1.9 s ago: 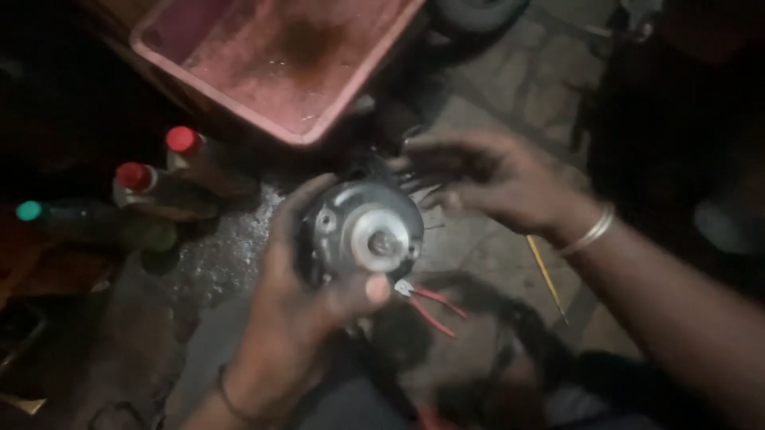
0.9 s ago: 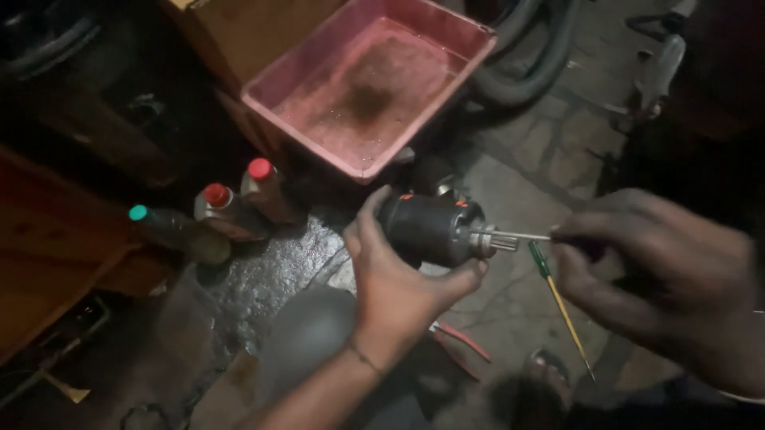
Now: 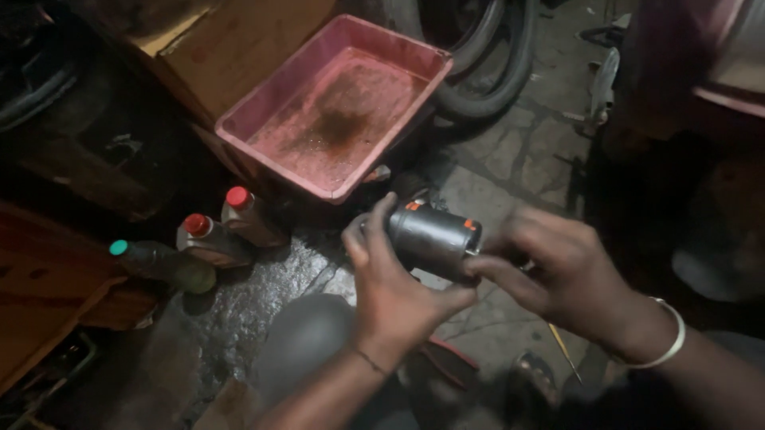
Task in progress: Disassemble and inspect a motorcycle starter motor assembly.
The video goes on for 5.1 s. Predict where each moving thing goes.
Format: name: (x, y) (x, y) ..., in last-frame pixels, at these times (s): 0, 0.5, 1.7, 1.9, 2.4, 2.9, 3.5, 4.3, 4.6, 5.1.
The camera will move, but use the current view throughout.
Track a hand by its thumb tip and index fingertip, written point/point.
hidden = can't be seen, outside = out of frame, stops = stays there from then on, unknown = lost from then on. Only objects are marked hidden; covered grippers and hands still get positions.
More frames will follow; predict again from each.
black cylindrical starter motor: (433, 241) (425, 236) (412, 229) (409, 230) (405, 234) (338, 247) (324, 249) (415, 243) stops
long thin metal bolt: (475, 253) (468, 245) (449, 232) (447, 232) (442, 238) hidden hidden hidden hidden hidden
left hand: (468, 288)/(384, 195) (465, 269)/(374, 190) (453, 260)/(360, 183) (450, 261)/(358, 186) (446, 265)/(352, 192) (378, 271)/(291, 222) (334, 268)/(329, 224) (442, 278)/(399, 216) stops
right hand: (477, 275)/(495, 259) (474, 266)/(485, 233) (461, 245)/(466, 221) (459, 251)/(464, 223) (453, 248)/(454, 224) (459, 239)/(452, 227) (427, 293)/(426, 285) (535, 281)/(520, 266) (530, 283)/(516, 266) (513, 288)/(504, 259)

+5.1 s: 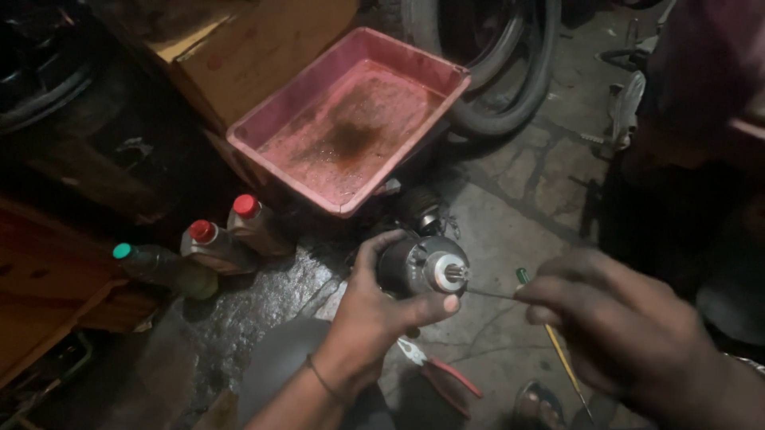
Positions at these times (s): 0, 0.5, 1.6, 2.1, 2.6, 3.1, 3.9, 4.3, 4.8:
black cylindrical starter motor: (421, 266) (432, 261) (420, 249) (426, 256) (412, 251) (417, 254) (413, 262) (409, 256) (347, 240)
long thin metal bolt: (493, 295) (482, 275) hidden hidden hidden hidden hidden hidden hidden
left hand: (452, 306)/(404, 237) (457, 292)/(414, 238) (441, 272)/(406, 240) (455, 280)/(407, 240) (455, 276)/(381, 230) (461, 280)/(365, 226) (463, 293)/(372, 232) (457, 284)/(368, 231) (379, 267)/(333, 232)
right hand: (534, 326)/(525, 293) (481, 336)/(482, 265) (456, 336)/(461, 253) (476, 281)/(477, 253) (471, 283)/(479, 260) (475, 278)/(480, 271) (479, 287)/(472, 274) (470, 280)/(474, 270) (492, 274)/(492, 262)

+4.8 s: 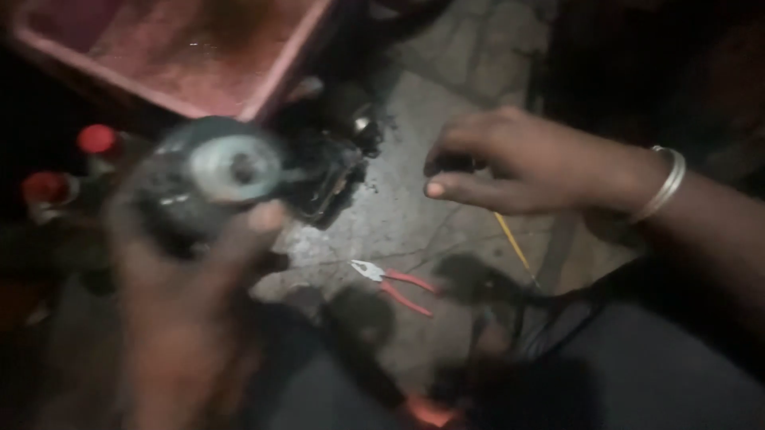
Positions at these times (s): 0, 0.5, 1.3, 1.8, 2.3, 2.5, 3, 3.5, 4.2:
black cylindrical starter motor: (209, 185) (229, 203) (265, 238) (278, 219) (287, 212) (284, 211) (287, 205) (294, 208) (299, 199)
red-handled pliers: (392, 282) (394, 279) (553, 252) (524, 216) (488, 253) (517, 203) (514, 209) (503, 209) (606, 164)
right hand: (434, 193)/(434, 175) (406, 300)/(409, 274) (672, 233)/(658, 204) (662, 241)/(646, 169) (605, 335)/(569, 305) (627, 322)/(560, 254) (650, 237)/(635, 169) (690, 243)/(615, 182) (699, 210)/(702, 132)

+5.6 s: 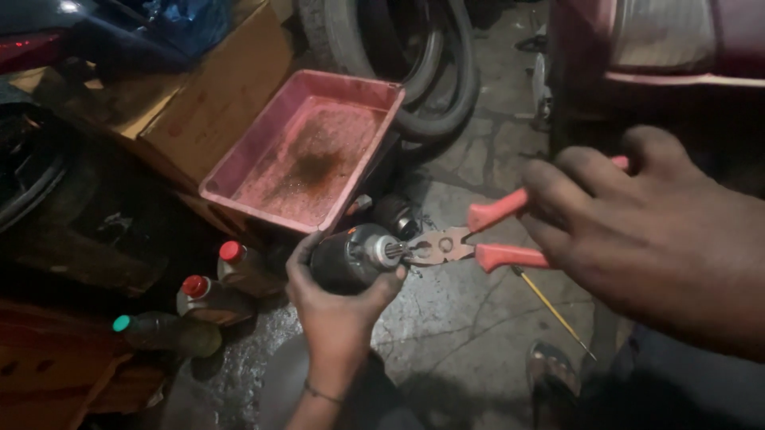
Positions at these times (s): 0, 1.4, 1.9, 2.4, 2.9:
red-handled pliers: (480, 236) (469, 232) (484, 230) (473, 230) (497, 247)
right hand: (596, 257)/(535, 203) (565, 242)/(549, 198) (580, 241)/(570, 199) (547, 229)/(568, 170) (620, 304)/(583, 278)

